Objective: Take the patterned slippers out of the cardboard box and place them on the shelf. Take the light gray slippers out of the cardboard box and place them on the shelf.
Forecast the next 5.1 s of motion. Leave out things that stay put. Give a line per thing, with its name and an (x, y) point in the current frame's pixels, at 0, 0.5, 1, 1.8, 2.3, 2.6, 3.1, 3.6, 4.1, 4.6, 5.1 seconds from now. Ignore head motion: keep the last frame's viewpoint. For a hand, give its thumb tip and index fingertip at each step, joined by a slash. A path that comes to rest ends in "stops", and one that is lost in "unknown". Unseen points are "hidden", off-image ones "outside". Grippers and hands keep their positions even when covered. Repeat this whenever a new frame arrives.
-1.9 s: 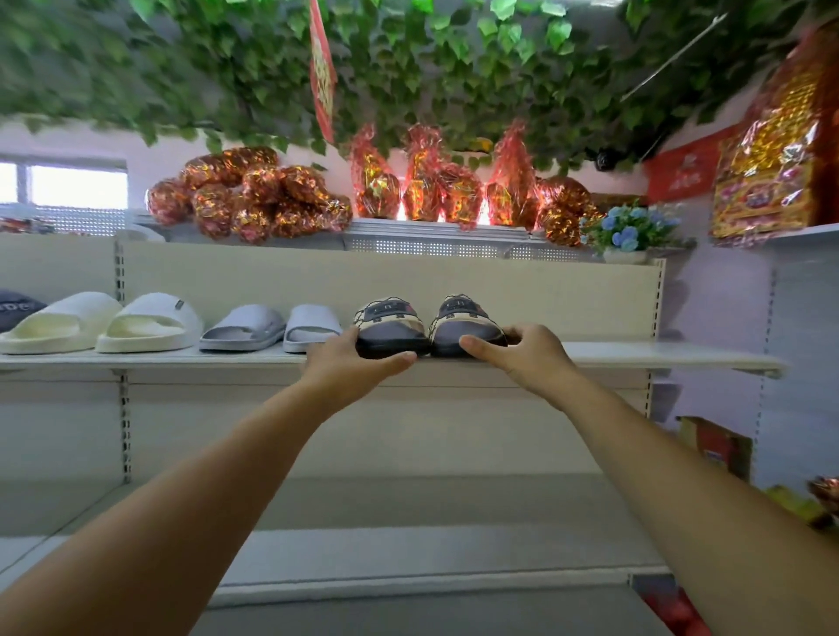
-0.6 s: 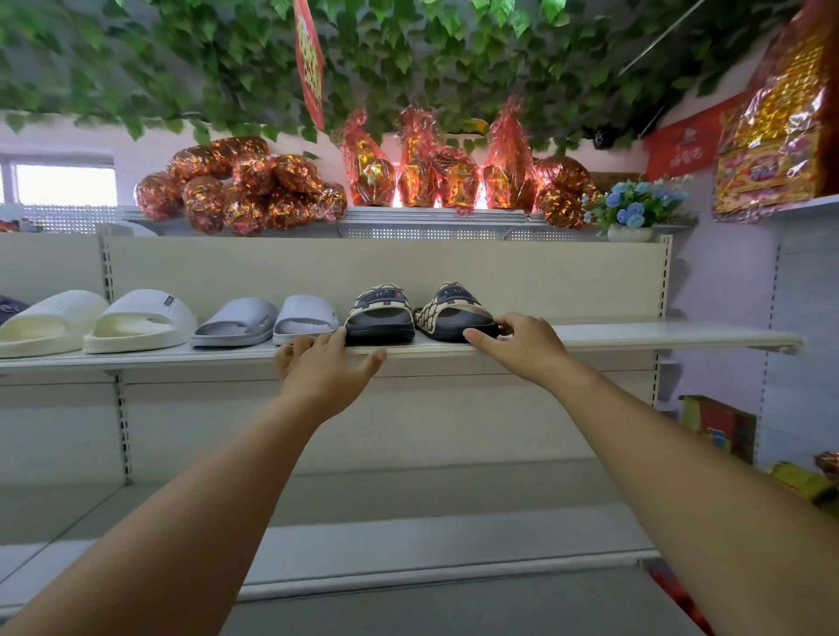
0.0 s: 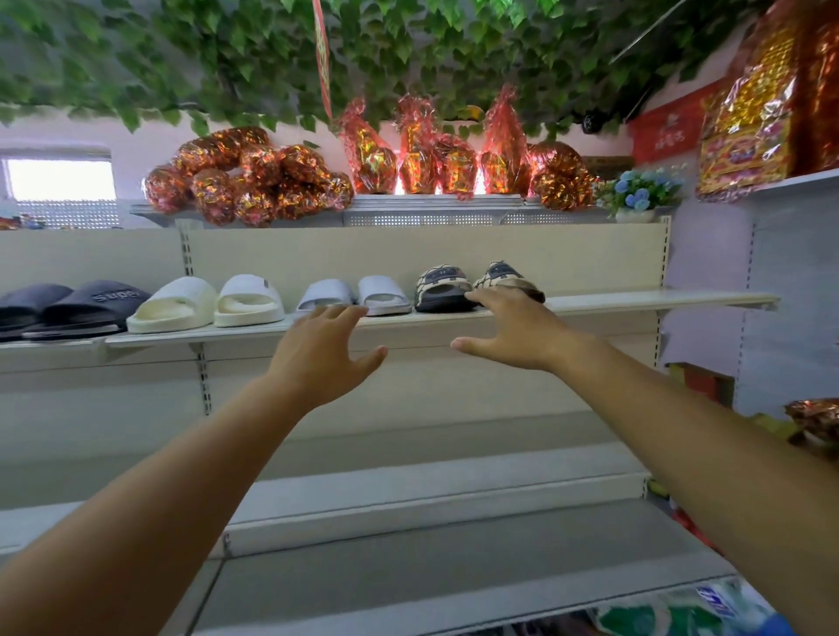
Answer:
left hand: (386, 346)/(366, 303) (163, 533)/(157, 456) outside unknown
right hand: (452, 344)/(468, 293) (248, 532)/(290, 437) outside outside outside outside outside outside outside outside outside

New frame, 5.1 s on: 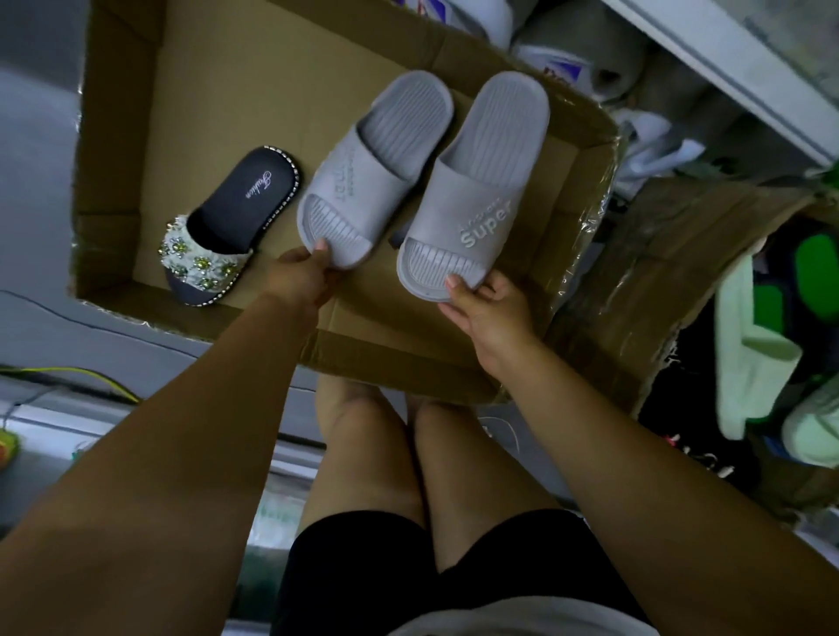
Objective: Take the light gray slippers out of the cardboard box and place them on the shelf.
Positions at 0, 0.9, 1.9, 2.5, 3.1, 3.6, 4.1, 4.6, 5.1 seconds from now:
light gray slipper with lettering: (475, 187) (622, 275) outside outside hidden hidden hidden hidden hidden
light gray slipper with lettering: (374, 170) (391, 183) hidden hidden hidden hidden hidden hidden hidden
left hand: (328, 240)/(332, 250) (346, 402)/(323, 314) outside unknown
right hand: (446, 283)/(457, 271) (546, 441)/(623, 365) outside outside outside unknown

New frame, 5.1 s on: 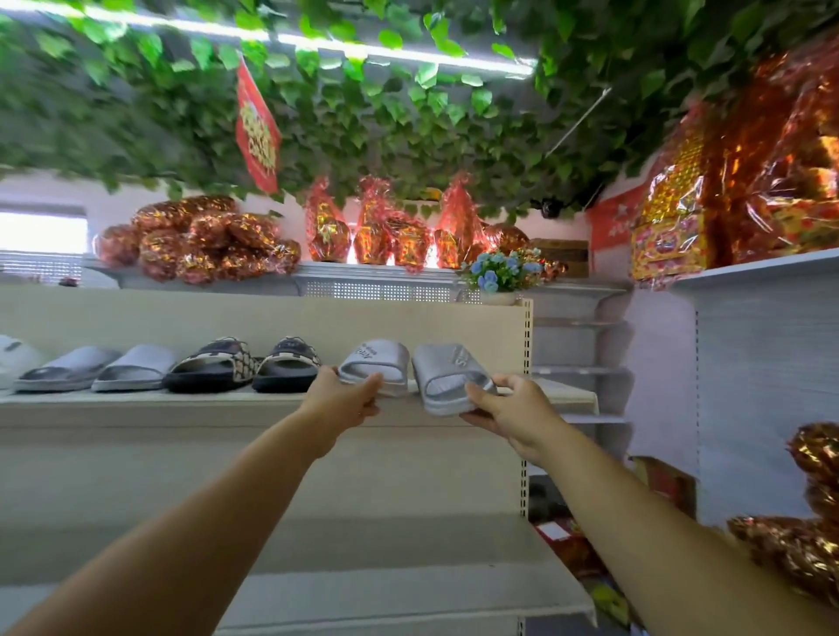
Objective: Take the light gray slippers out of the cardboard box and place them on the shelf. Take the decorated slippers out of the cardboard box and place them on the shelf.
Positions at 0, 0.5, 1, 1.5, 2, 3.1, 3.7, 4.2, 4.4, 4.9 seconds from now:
light gray slipper with lettering: (451, 376) (434, 367) (418, 366) (417, 365) (417, 365) hidden hidden hidden hidden hidden
left hand: (381, 374)/(362, 382) (386, 377)/(343, 388) (367, 376)/(331, 392) (361, 376)/(332, 391) (344, 435)/(325, 392) unknown
right hand: (467, 387)/(475, 386) (429, 382)/(455, 379) (413, 383)/(442, 385) (416, 391)/(440, 383) (415, 438)/(425, 386) outside unknown

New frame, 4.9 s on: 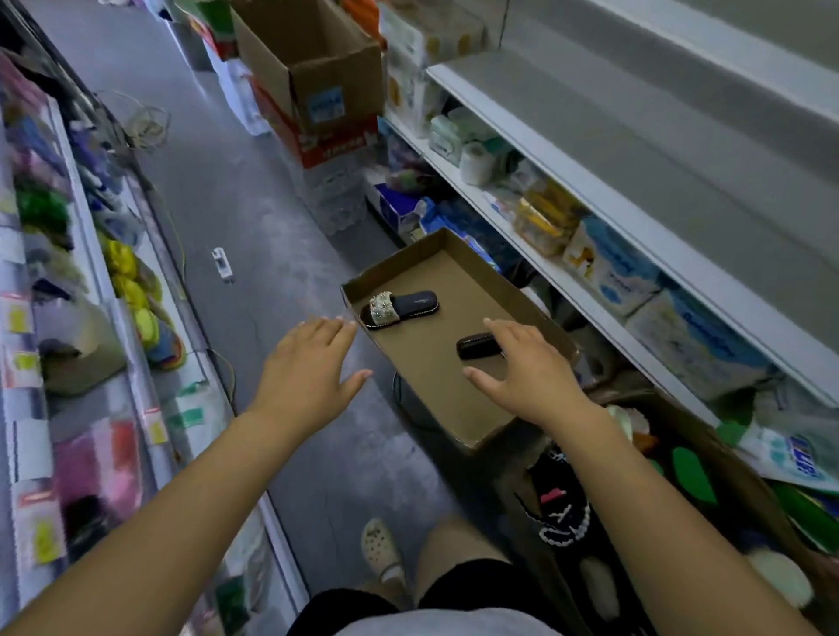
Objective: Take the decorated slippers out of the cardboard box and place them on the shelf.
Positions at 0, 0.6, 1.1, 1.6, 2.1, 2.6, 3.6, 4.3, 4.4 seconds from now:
black slipper with jeweled white strap: (399, 308) (399, 308) (399, 308) (406, 305) (423, 299) (421, 304) (420, 262) (463, 210) (479, 205)
black slipper with jeweled white strap: (480, 345) (480, 345) (480, 345) (486, 340) (473, 329) (471, 332) (469, 293) (510, 268) (524, 263)
left hand: (368, 371)/(348, 324) (380, 312)/(372, 291) (397, 311)/(388, 296) (393, 314)/(386, 305) (422, 313)/(416, 302) (420, 326)/(409, 330) (411, 285)/(414, 288) (426, 233)/(437, 225) (437, 230)/(451, 220)
right hand: (466, 365)/(488, 313) (444, 329)/(465, 315) (484, 329)/(515, 329) (487, 322)/(517, 330) (476, 318)/(468, 338) (450, 333)/(463, 356) (447, 300)/(454, 305) (468, 275)/(492, 291) (478, 273)/(500, 286)

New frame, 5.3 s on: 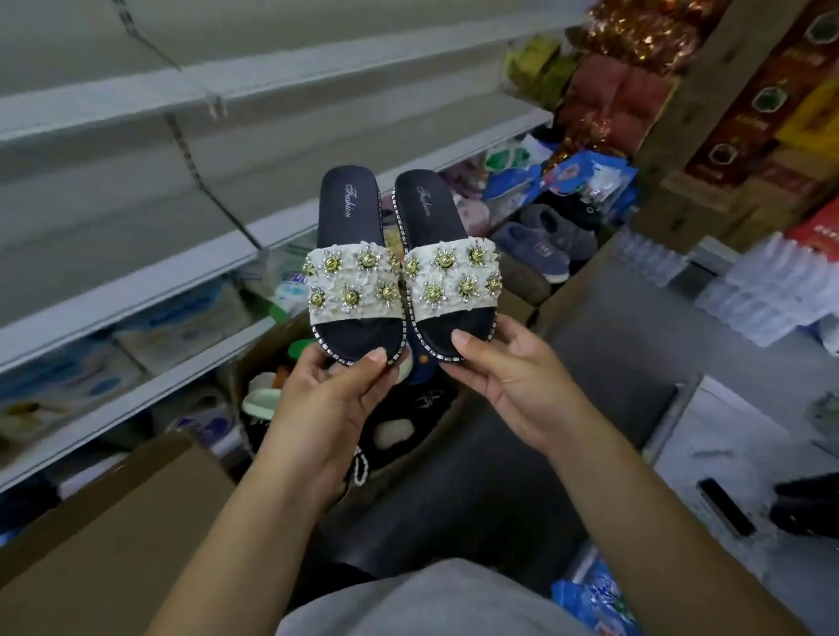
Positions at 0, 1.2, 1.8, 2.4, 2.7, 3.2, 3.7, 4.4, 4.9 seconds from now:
black slipper with jeweled white strap: (353, 266) (678, 84) outside outside outside outside outside outside outside
black slipper with jeweled white strap: (444, 265) (731, 106) outside outside outside outside outside outside outside
left hand: (383, 357)/(369, 326) (677, 138)/(664, 126) (760, 2)/outside outside outside outside outside outside outside
right hand: (455, 339)/(456, 314) (722, 146)/(720, 141) outside outside outside outside outside outside outside

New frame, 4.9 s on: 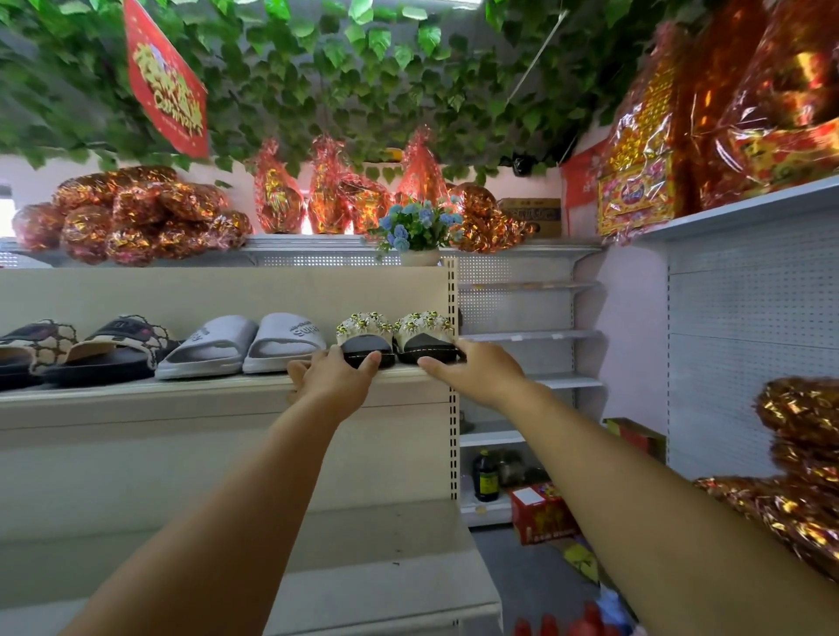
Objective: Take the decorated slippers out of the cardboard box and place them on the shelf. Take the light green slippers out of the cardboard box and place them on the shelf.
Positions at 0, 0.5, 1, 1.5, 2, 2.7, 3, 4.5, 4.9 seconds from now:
left hand: (374, 351)/(347, 363) (334, 450)/(313, 409) outside outside unknown
right hand: (418, 358)/(446, 337) (397, 471)/(419, 392) outside outside outside unknown

